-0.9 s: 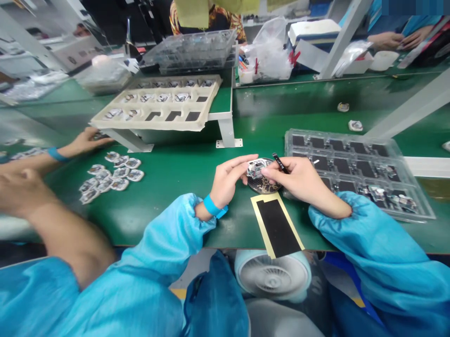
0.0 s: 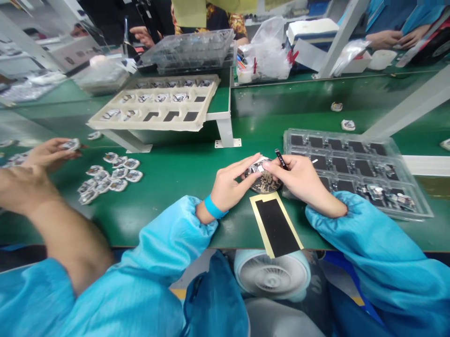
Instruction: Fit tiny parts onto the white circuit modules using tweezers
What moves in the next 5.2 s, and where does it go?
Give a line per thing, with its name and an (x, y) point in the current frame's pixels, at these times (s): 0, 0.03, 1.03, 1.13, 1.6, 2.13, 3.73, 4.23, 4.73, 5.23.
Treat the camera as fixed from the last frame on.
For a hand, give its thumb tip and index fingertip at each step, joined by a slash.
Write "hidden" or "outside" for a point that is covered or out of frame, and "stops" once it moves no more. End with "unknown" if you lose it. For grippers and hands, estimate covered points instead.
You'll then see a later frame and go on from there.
black tweezers: (282, 160) (282, 160) (278, 167) (276, 169) (284, 165) (276, 174) (308, 155) (309, 158) (303, 161) (289, 180)
white circuit module: (259, 168) (259, 168) (258, 169) (257, 169) (255, 170) (255, 172) hidden (185, 132) stops
white circuit module: (348, 124) (348, 124) (348, 124) (348, 124) (348, 124) (348, 124) (348, 124) (348, 124) (328, 120) (283, 138)
left hand: (260, 176)/(262, 155) (260, 176)/(262, 155) (265, 174)/(263, 166) (264, 173)/(261, 166) (257, 175)/(262, 167) (256, 174)/(259, 170) unknown
right hand: (262, 165)/(272, 175) (262, 166)/(271, 175) (258, 173)/(264, 174) (257, 173)/(264, 174) (269, 168)/(267, 167) (266, 173)/(264, 172) (308, 139)/(295, 157) (304, 151)/(300, 159) (308, 150)/(296, 154) (281, 186)/(278, 183)

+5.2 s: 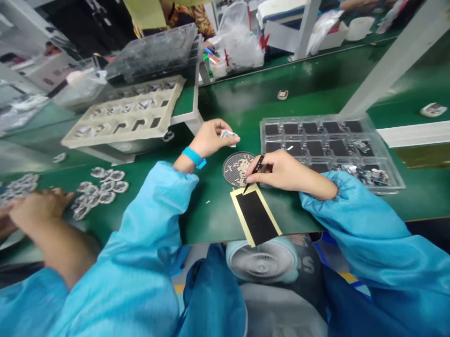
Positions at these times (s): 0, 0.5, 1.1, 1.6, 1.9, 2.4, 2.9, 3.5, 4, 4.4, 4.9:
black tweezers: (254, 173) (248, 175) (262, 158) (257, 164) (254, 165) (262, 161) (259, 161) (311, 154) (373, 138) (290, 114) (246, 149)
white circuit module: (229, 136) (217, 180) (224, 181) (223, 178) (224, 177) (221, 175) (218, 173) (216, 164) (223, 178) (216, 176) (211, 163)
small circuit board: hidden hidden hidden hidden hidden hidden hidden hidden (355, 147) (276, 123) (225, 161)
left hand: (241, 137)/(234, 129) (233, 168)/(232, 169) (235, 169)/(237, 168) (235, 173)/(231, 168) (234, 172)/(232, 168) (233, 170)/(231, 165) (230, 165)/(229, 162) (229, 165)/(222, 153) (236, 170)/(236, 167) (229, 162)/(230, 165) (223, 171)/(224, 150)
right hand: (245, 181)/(245, 178) (241, 185)/(243, 179) (250, 167)/(255, 162) (248, 171)/(247, 169) (246, 172)/(244, 169) (248, 169)/(250, 165) (247, 168)/(253, 163) (336, 117)/(307, 134) (348, 147)/(369, 150) (275, 129)/(277, 124) (228, 161)/(235, 163)

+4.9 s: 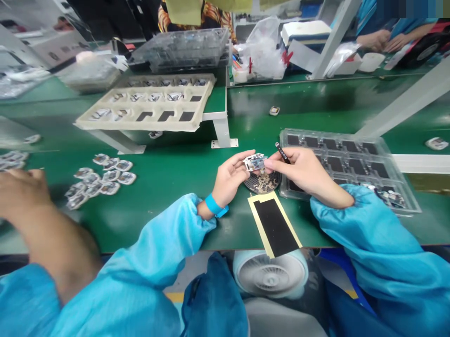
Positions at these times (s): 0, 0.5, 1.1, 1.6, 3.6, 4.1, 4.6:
black tweezers: (283, 154) (281, 156) (280, 157) (277, 161) (342, 141) (304, 158) (293, 177)
left hand: (252, 173)/(255, 152) (260, 176)/(257, 152) (259, 173)/(257, 153) (262, 169)/(260, 158) (240, 149)/(233, 157) (263, 121)/(252, 110) (193, 133)/(199, 138)
right hand: (264, 163)/(266, 167) (261, 165)/(266, 172) (261, 165)/(266, 167) (259, 169)/(262, 168) (347, 122)/(313, 150) (292, 158)/(294, 173) (278, 185)/(295, 192)

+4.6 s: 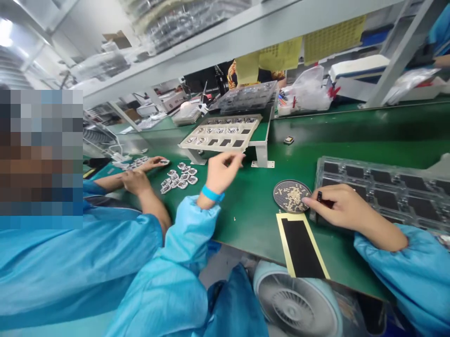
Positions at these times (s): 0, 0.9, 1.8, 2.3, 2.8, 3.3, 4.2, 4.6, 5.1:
black tweezers: (321, 199) (310, 203) (305, 203) (304, 203) (316, 197) (306, 203) (302, 205) (302, 204) (303, 199)
yellow sheet of black adhesive pads: (302, 246) (302, 246) (302, 246) (301, 242) (303, 239) (306, 244) (291, 235) stops
white circuit module: (233, 130) (232, 127) (282, 180) (281, 187) (287, 196) (276, 214) (272, 207) stops
left hand: (242, 155)/(244, 158) (233, 132)/(233, 126) (283, 177)/(287, 178) (286, 189)/(286, 182) (290, 199)/(292, 190) (289, 229)/(272, 221) (284, 219)/(269, 211) stops
right hand: (304, 203)/(324, 214) (302, 210)/(300, 207) (296, 209)/(296, 207) (296, 210)/(295, 206) (303, 204)/(305, 202) (297, 212)/(297, 210) (293, 210)/(292, 207) (294, 209)/(293, 207) (295, 201)/(295, 202)

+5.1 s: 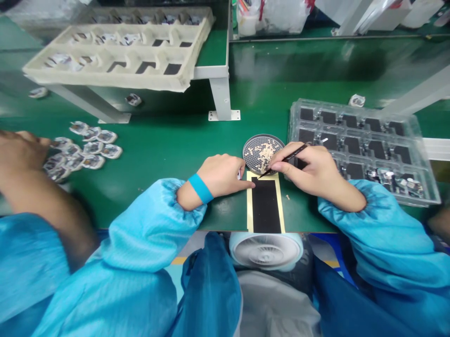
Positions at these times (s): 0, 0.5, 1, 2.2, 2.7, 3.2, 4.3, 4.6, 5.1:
black tweezers: (283, 160) (325, 152) (305, 161) (312, 152) (308, 156) (318, 150) (306, 157) (310, 147) (328, 146)
white circuit module: (240, 172) (255, 165) (257, 163) (256, 157) (254, 154) (252, 152) (262, 161) (264, 163) (257, 157)
left hand: (255, 185)/(238, 179) (265, 163)/(264, 156) (260, 161)/(263, 152) (263, 151)/(264, 142) (260, 148)/(260, 137) (261, 146)/(259, 135) (266, 159)/(273, 144) (267, 159)/(276, 144) (265, 157)/(265, 142)
right hand: (273, 165)/(274, 165) (303, 156)/(307, 156) (281, 165)/(283, 163) (291, 158)/(294, 154) (286, 162)/(291, 157) (301, 155)/(302, 153) (285, 162)/(289, 160) (294, 149)/(295, 149) (353, 116)/(327, 138)

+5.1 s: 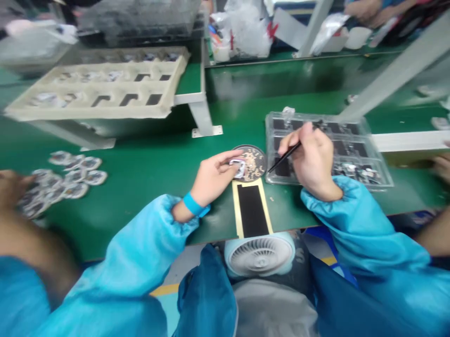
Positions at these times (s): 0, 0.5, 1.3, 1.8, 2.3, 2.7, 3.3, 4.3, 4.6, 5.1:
black tweezers: (290, 152) (365, 165) (279, 146) (261, 155) (261, 155) (263, 155) (263, 156) (260, 157) (265, 157) (264, 157)
small circuit board: hidden (347, 170) (251, 156) (239, 162) (239, 160) (241, 162) stops
left hand: (243, 166)/(243, 153) (248, 168)/(241, 163) (239, 160)/(236, 159) (231, 154)/(242, 149) (247, 171)/(243, 147) (246, 171)/(248, 149) (250, 173)/(249, 151) (250, 176)/(250, 153) (249, 169)/(252, 154) (250, 166)/(251, 163)
right hand: (300, 127)/(289, 145) (352, 168)/(351, 164) (255, 159)/(257, 158) (244, 163)/(248, 168) (245, 162)/(252, 171) (245, 162)/(254, 171) (245, 168)/(252, 156) (247, 167)/(249, 163) (247, 167)/(245, 163) (247, 165)/(253, 169)

